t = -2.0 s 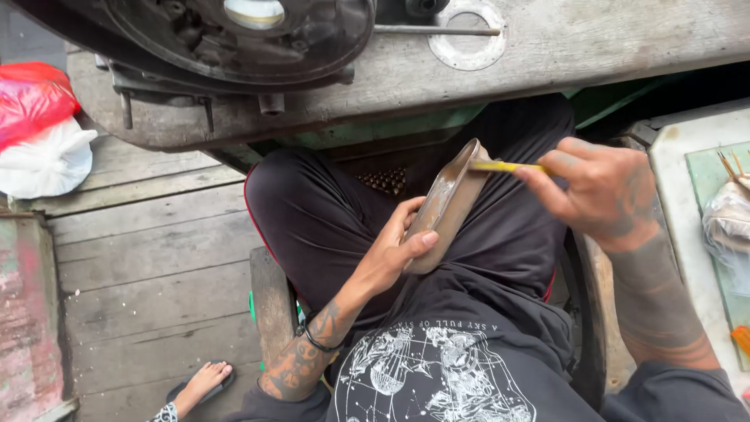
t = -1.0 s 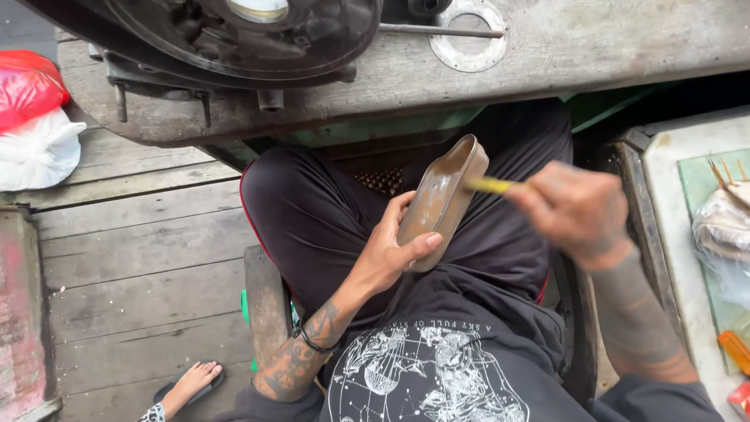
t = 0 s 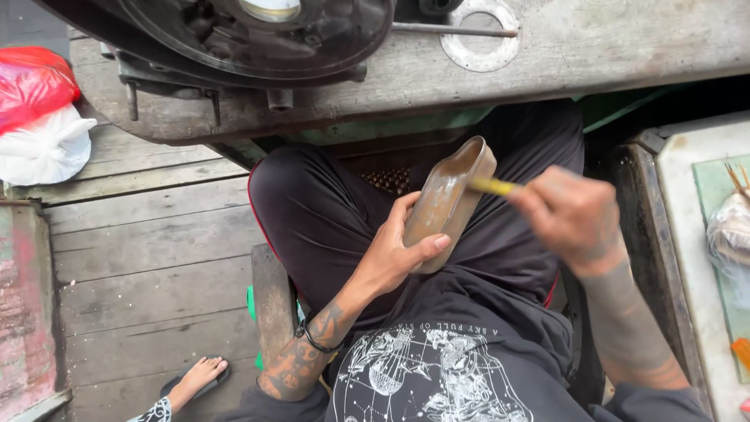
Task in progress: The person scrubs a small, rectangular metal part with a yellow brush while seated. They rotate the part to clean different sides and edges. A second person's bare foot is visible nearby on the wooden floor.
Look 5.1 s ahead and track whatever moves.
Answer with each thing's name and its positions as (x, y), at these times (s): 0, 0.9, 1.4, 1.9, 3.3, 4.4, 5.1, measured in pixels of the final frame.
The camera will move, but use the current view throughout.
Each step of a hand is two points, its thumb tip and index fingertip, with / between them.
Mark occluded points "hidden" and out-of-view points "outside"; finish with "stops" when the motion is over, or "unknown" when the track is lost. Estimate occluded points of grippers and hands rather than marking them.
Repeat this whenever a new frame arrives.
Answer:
rusty rectangular metal cover: (449, 203) (441, 219) (444, 217) (444, 228) (442, 259) (431, 264) (417, 255)
yellow wire brush: (518, 191) (522, 204) (454, 245) (484, 204) (483, 233) (481, 209) (448, 229)
left hand: (445, 240)/(427, 196) (424, 250)/(424, 182) (432, 257)/(426, 181) (441, 267)/(427, 179) (444, 299)/(401, 180) (422, 222)/(462, 225) (388, 251)/(434, 196)
right hand: (511, 193)/(531, 200) (507, 205)/(531, 205) (447, 254)/(461, 248) (475, 211)/(472, 206) (479, 242)/(478, 233) (495, 210)/(492, 217) (445, 236)/(446, 226)

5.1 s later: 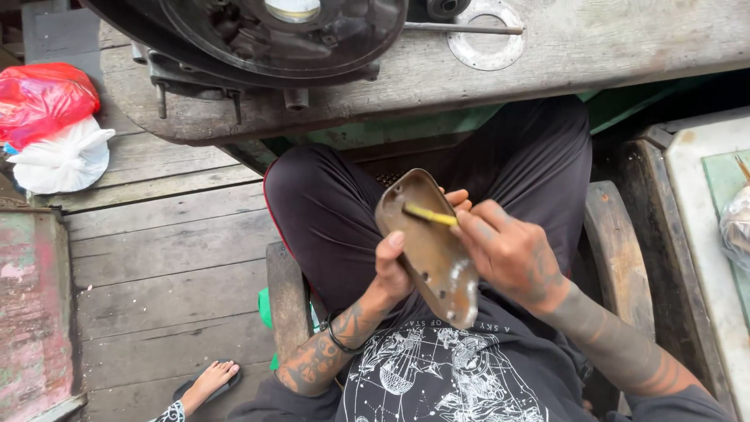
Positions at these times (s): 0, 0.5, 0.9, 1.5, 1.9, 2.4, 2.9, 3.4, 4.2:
rusty rectangular metal cover: (427, 246) (397, 225) (404, 229) (425, 240) (411, 235) (401, 227) (418, 239) (432, 255) (430, 231)
yellow wire brush: (457, 222) (451, 226) (451, 223) (453, 199) (434, 229) (433, 224) (442, 201) (481, 201) (519, 172)
left hand: (399, 242)/(442, 189) (374, 225)/(405, 172) (395, 229)/(411, 179) (417, 210)/(436, 194) (388, 238)/(433, 191) (375, 247)/(396, 172) (397, 235)/(424, 186) (402, 208)/(464, 217) (410, 202)/(456, 196)
right hand: (454, 228)/(455, 219) (453, 229)/(456, 225) (449, 222)/(455, 219) (451, 203)/(462, 209) (435, 236)/(443, 240) (436, 231)/(441, 237) (445, 206)/(446, 203) (457, 213)/(456, 200) (504, 179)/(517, 171)

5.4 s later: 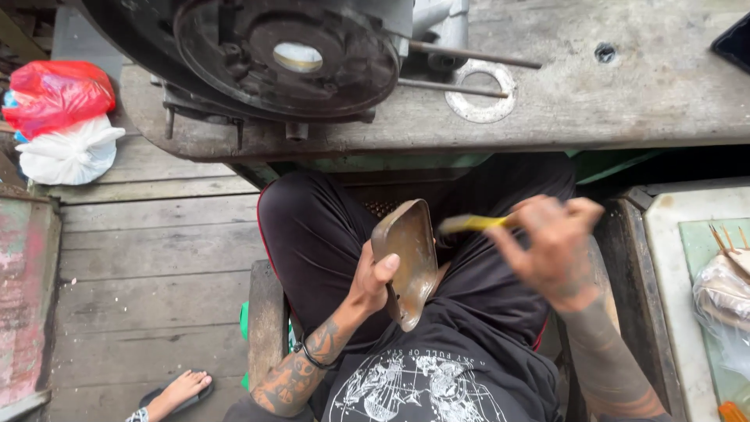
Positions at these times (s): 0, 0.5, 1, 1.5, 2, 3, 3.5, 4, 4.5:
rusty rectangular metal cover: (409, 260) (403, 263) (397, 263) (379, 254) (381, 262) (387, 263) (409, 289) stops
yellow wire brush: (504, 222) (494, 238) (500, 255) (537, 314) (528, 315) (468, 275) (458, 261) (456, 278) (464, 257)
left hand: (401, 259)/(414, 203) (397, 258)/(412, 206) (376, 264)/(407, 214) (330, 239)/(368, 221) (335, 254)/(373, 230) (367, 246)/(394, 226) (409, 254)/(421, 242) (410, 250)/(444, 268) (427, 248)/(444, 264)
right hand: (492, 226)/(509, 229) (475, 245)/(499, 240) (482, 260)/(500, 263) (525, 323)/(546, 327) (519, 326)/(539, 327) (450, 282)/(464, 273) (452, 265)/(468, 263) (443, 289)/(460, 283) (456, 265)/(478, 261)

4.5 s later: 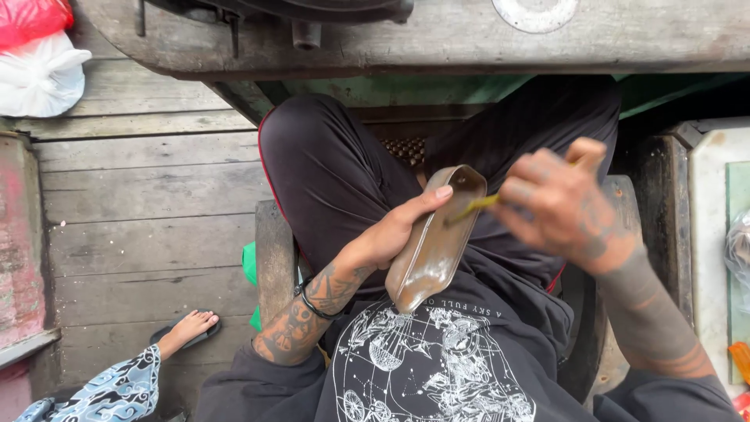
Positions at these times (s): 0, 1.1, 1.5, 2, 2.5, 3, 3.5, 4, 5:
rusty rectangular metal cover: (436, 238) (436, 229) (442, 219) (448, 191) (431, 189) stops
yellow wire brush: (499, 198) (503, 181) (483, 203) (510, 155) (494, 147) (466, 186) (464, 180) (499, 141) (456, 187)
left hand: (462, 188)/(473, 207) (457, 186)/(462, 183) (451, 179)/(463, 182) (466, 154)/(475, 158) (450, 157)/(456, 158) (450, 158)/(455, 157) (438, 159)/(448, 169) (440, 153)/(450, 156) (442, 155)/(447, 147)
right hand: (490, 207)/(515, 203) (496, 187)/(512, 183) (472, 208)/(489, 214) (494, 158)/(510, 160) (486, 148)/(500, 148) (454, 189)/(474, 189) (454, 184)/(476, 184) (488, 142)/(504, 144) (444, 190)/(466, 191)

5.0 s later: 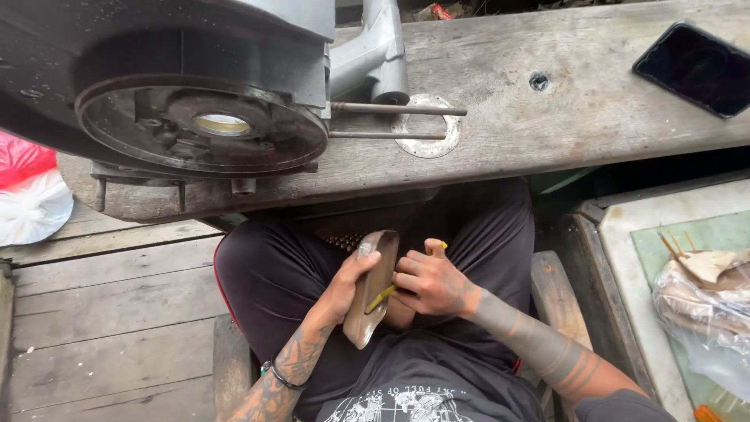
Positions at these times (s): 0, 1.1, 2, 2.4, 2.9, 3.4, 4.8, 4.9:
yellow wire brush: (396, 284) (399, 285) (406, 276) (415, 258) (410, 268) (407, 272) (403, 273) (420, 245)
left hand: (379, 256)/(388, 246) (370, 254)/(379, 252) (371, 252)/(382, 250) (366, 249)/(383, 251) (364, 246)/(376, 246) (369, 249)/(380, 247) (365, 244)/(392, 252) (367, 242)/(394, 249)
right hand: (385, 288)/(405, 286) (387, 291)/(404, 287) (397, 280)/(413, 281) (405, 258)/(421, 262) (400, 272)/(413, 271) (395, 277)/(411, 274) (395, 277)/(400, 273) (410, 249)/(418, 243)

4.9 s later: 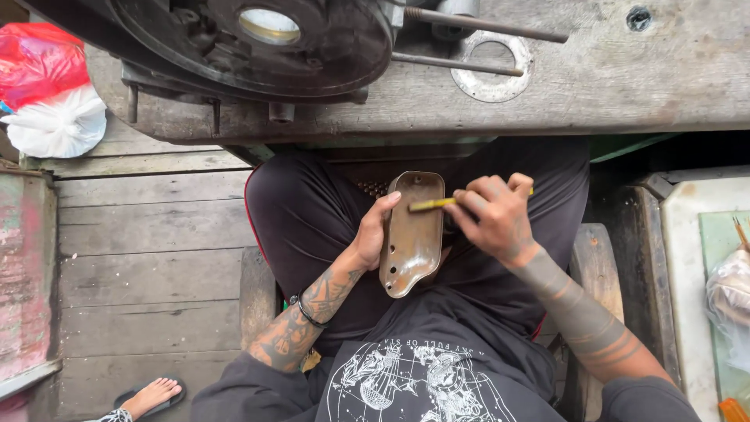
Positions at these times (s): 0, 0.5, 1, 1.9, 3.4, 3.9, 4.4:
yellow wire brush: (459, 200) (437, 228) (439, 228) (433, 238) (434, 242) (444, 225) (453, 211)
left hand: (404, 190)/(431, 201) (422, 203)/(442, 216) (421, 202)/(441, 215) (419, 211)/(438, 218) (410, 198)/(428, 225) (411, 198)/(430, 222) (417, 205)/(439, 209)
right hand: (448, 203)/(457, 198) (426, 234)/(434, 230) (430, 232)/(437, 232) (422, 240)/(432, 243) (420, 245)/(428, 238) (432, 229)/(442, 229) (447, 211)/(454, 207)

